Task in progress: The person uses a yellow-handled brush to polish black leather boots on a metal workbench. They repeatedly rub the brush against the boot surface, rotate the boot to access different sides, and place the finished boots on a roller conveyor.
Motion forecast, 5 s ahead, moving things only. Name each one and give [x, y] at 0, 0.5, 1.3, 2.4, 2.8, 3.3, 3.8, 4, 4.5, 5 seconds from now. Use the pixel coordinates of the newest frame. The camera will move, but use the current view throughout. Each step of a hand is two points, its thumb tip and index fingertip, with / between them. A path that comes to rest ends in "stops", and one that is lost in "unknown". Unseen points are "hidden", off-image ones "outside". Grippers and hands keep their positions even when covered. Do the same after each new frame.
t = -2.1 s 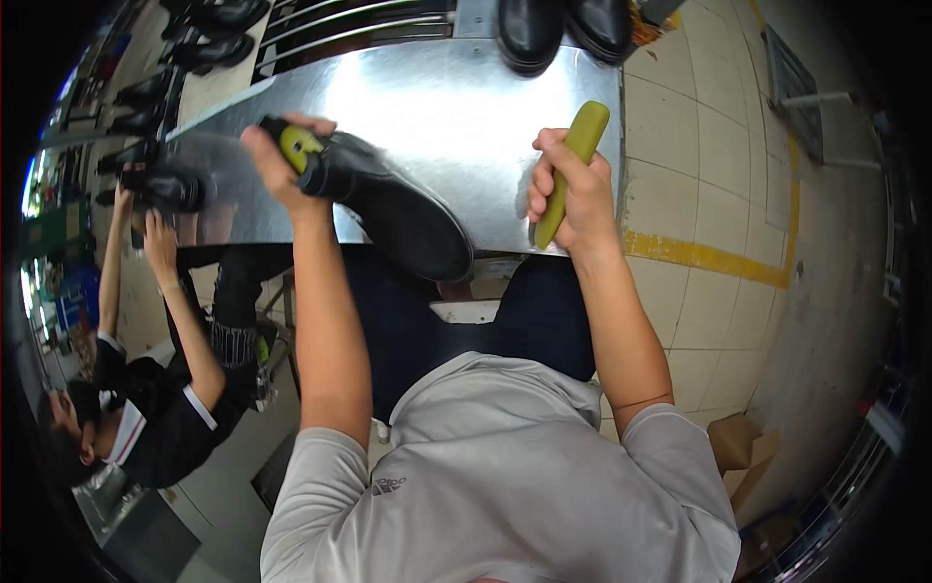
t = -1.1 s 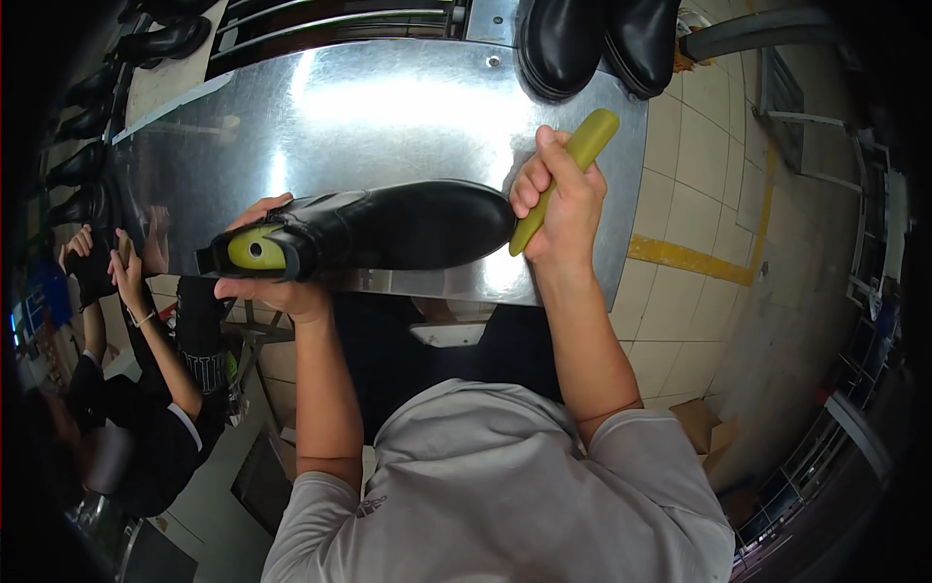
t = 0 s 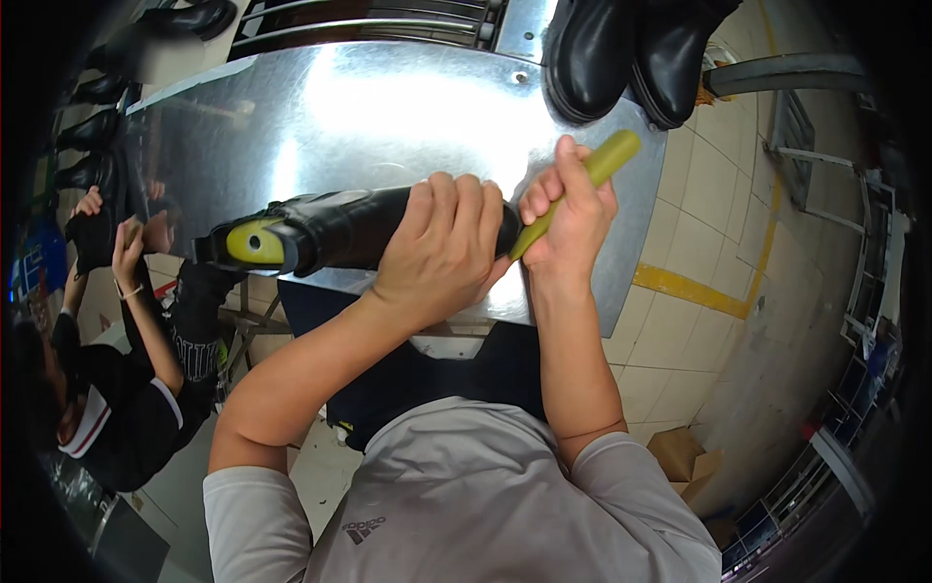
yellow-handled tool: [574, 194] [534, 141] [461, 104] [494, 96] [497, 92] [522, 62] [506, 61] [480, 72] [465, 114] [483, 120]
black leather ankle boot: [357, 230] [364, 216] [361, 212] [355, 230] [355, 230] [355, 230] [394, 260] [352, 441] hidden hidden
left hand: [491, 255]/[484, 183] [504, 256]/[476, 230] [498, 271]/[467, 266] [410, 424]/[414, 417] [432, 437]/[434, 430] [276, 263]/[233, 216] [382, 274]/[317, 221] [355, 451]/[272, 430] unknown
right hand: [570, 140]/[569, 160] [498, 103]/[506, 126] [413, 99]/[432, 118] [462, 65]/[463, 73] [466, 53]/[466, 62] [510, 28]/[508, 45] [477, 18]/[488, 51] [448, 36]/[455, 56] [435, 85]/[443, 93] [440, 99]/[448, 98]

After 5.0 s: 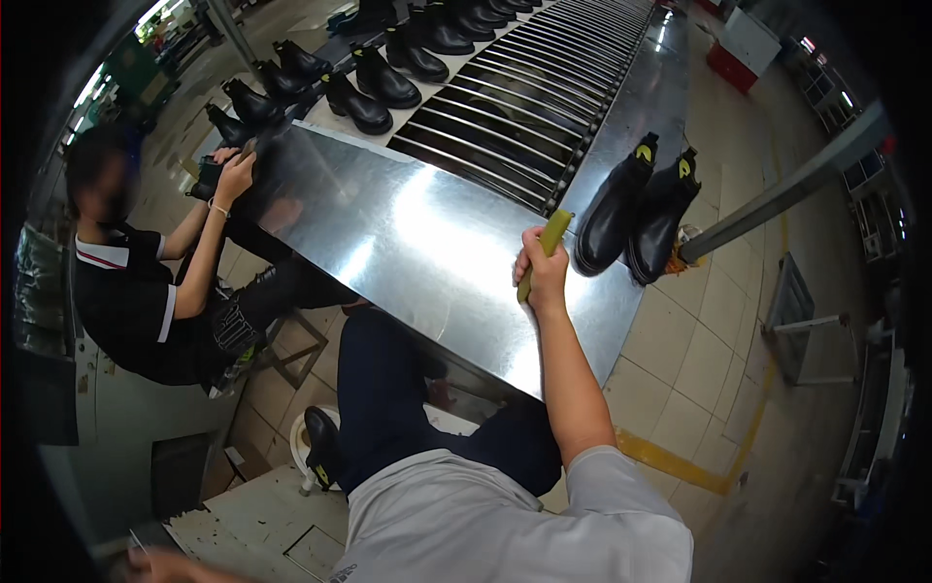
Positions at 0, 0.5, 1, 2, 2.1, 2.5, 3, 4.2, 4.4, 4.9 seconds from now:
yellow-handled tool: [543, 255] [544, 261] [547, 271] [547, 269] [546, 269] [544, 274] [548, 257] [532, 196] [503, 179] [497, 213]
black leather ankle boot: [357, 102] [357, 102] [364, 117] [315, 197] stops
black leather ankle boot: [386, 79] [386, 79] [386, 79] [386, 79] [383, 88] [367, 91] [402, 175] [469, 291] stops
left hand: [118, 541]/[116, 550] [350, 128]/[334, 123] [373, 104]/[355, 114] [415, 93]/[383, 77] [419, 86]/[379, 73] [409, 85]/[360, 85] [361, 169]/[425, 144] [443, 277]/[444, 275] stops
right hand: [526, 234]/[528, 237] [528, 245]/[528, 246] [528, 264]/[530, 258] [528, 261]/[531, 255] [525, 265]/[527, 257] [521, 266]/[524, 261] [532, 241]/[533, 240] [524, 168]/[513, 176] [500, 148]/[490, 170] [479, 192]/[473, 207]

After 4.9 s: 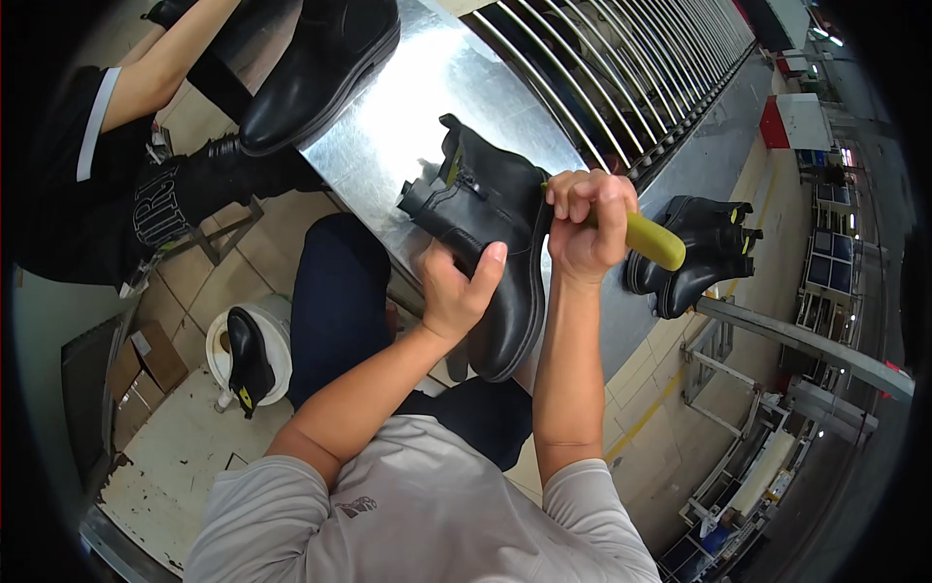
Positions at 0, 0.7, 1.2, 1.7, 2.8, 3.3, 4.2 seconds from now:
yellow-handled tool: [619, 226] [617, 181] [619, 233] [621, 194] [598, 206] [609, 306] [613, 332]
black leather ankle boot: [488, 240] [488, 239] [489, 241] [500, 235] [503, 239] [501, 324] [484, 360]
left hand: [501, 248]/[490, 238] [499, 245]/[487, 234] [502, 248]/[491, 243] [514, 238]/[492, 213] [502, 248]/[497, 234] [517, 366]/[517, 345] [487, 416]/[480, 362]
right hand: [610, 184]/[587, 194] [619, 139]/[587, 160] [614, 193]/[587, 204] [639, 160]/[633, 158] [609, 165]/[597, 175] [625, 278]/[587, 256] [612, 327]/[577, 307]

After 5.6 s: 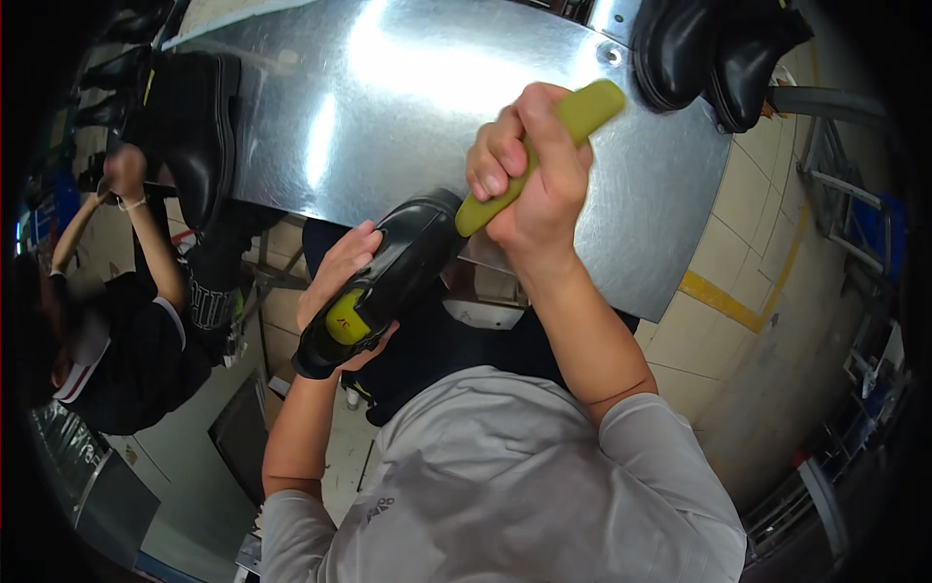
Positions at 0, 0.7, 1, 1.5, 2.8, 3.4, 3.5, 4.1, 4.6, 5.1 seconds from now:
yellow-handled tool: [539, 157] [512, 139] [515, 183] [532, 128] [485, 72] [267, 76] [250, 94] hidden [649, 235] [638, 224]
black leather ankle boot: [386, 280] [375, 259] [373, 252] [403, 243] [421, 237] [415, 217] [413, 220] [377, 156] [403, 131] [410, 197]
left hand: [399, 318]/[368, 251] [385, 293]/[351, 229] [382, 292]/[347, 236] [398, 281]/[391, 218] [442, 304]/[449, 261] [462, 294]/[483, 273] [465, 293]/[481, 275] [444, 140]/[408, 101] [281, 43]/[345, 11] [258, 250]/[272, 190]
right hand: [535, 102]/[517, 112] [479, 105]/[470, 118] [469, 149]/[465, 156] [517, 77]/[500, 85] [408, 67]/[432, 93] [222, 95]/[261, 88] [208, 114]/[245, 105] unknown

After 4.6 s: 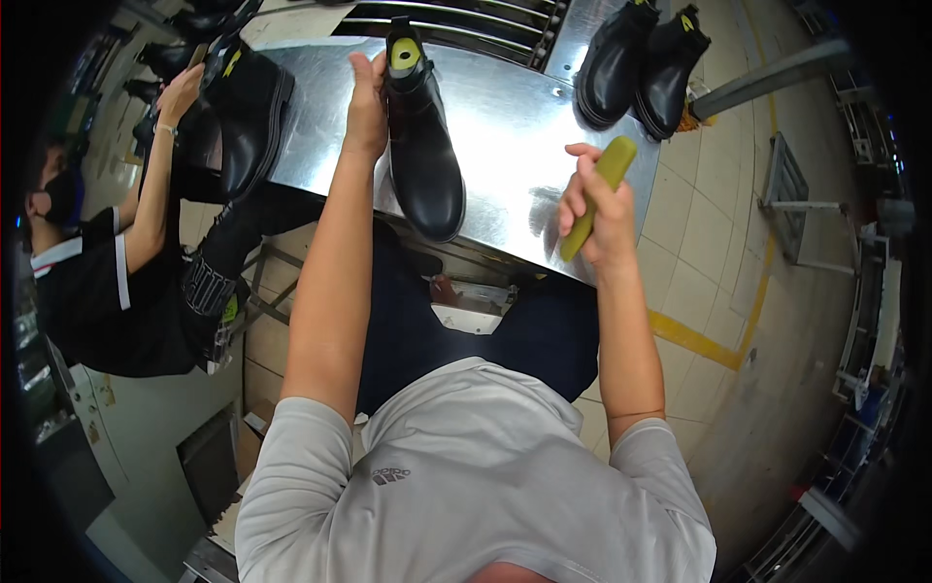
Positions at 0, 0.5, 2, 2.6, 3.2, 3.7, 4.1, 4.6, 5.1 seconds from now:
yellow-handled tool: [597, 198] [593, 208] [549, 106] [543, 129] [522, 95] [577, 139] [569, 140] [588, 114] [535, 116]
black leather ankle boot: [421, 143] [421, 191] [401, 169] [404, 171] [399, 159] [401, 166] [404, 186] [357, 228] outside
left hand: [353, 60]/[394, 52] [310, 186]/[318, 165] [498, 195]/[495, 141] [506, 198]/[489, 170] [492, 200]/[485, 180] [346, 174]/[318, 128] [375, 215]/[355, 188] [357, 257]/[321, 237] outside
right hand: [586, 155]/[569, 148] [606, 169]/[589, 167] [549, 71]/[550, 89] [533, 92]/[532, 113] [525, 58]/[512, 74] [596, 103]/[591, 108] [567, 110]/[559, 130] [560, 90]/[554, 107] [507, 121]/[521, 114]

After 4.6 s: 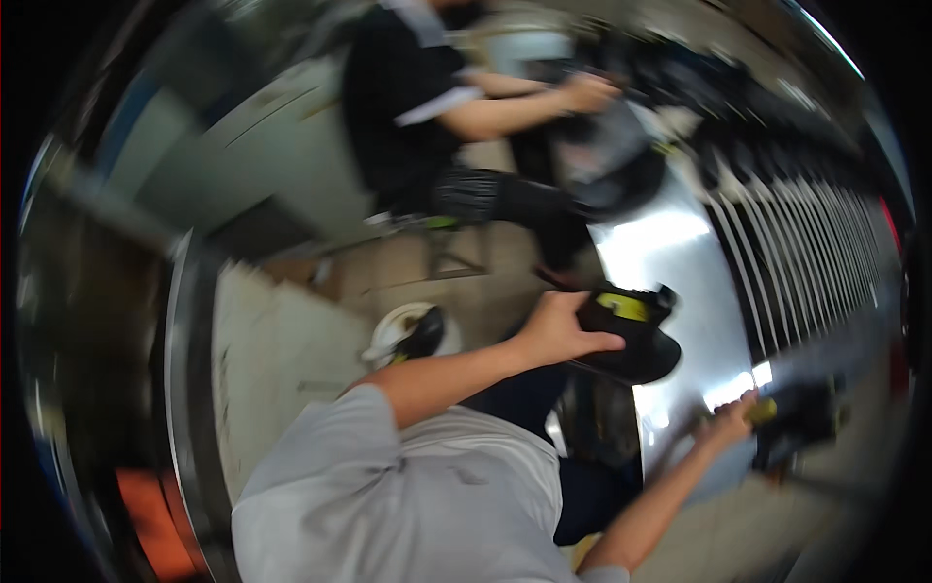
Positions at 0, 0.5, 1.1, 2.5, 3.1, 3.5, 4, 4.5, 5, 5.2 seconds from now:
yellow-handled tool: [743, 417] [722, 387] [712, 389] [709, 394] [762, 414] [757, 394] [734, 444] [724, 448] [600, 486] [556, 484]
black leather ankle boot: [623, 182] [623, 182] [623, 182] [651, 311] [675, 382] [676, 382] [680, 391] stops
black leather ankle boot: [626, 332] [122, 327] [104, 389] hidden hidden hidden hidden hidden hidden hidden
left hand: [610, 343]/[602, 306] [113, 344]/[106, 355] [117, 338]/[101, 354] [667, 291]/[655, 285] [676, 370]/[674, 367] [679, 377]/[677, 374] [681, 386]/[678, 380] [685, 383]/[677, 378] stops
right hand: [748, 389]/[733, 393] [709, 372]/[718, 377] [703, 381]/[703, 384] [708, 387]/[716, 388] [784, 404]/[772, 396] [775, 376]/[756, 377] [756, 440]/[738, 435] [741, 435]/[725, 430] [591, 441]/[602, 454] [533, 449]/[551, 456]

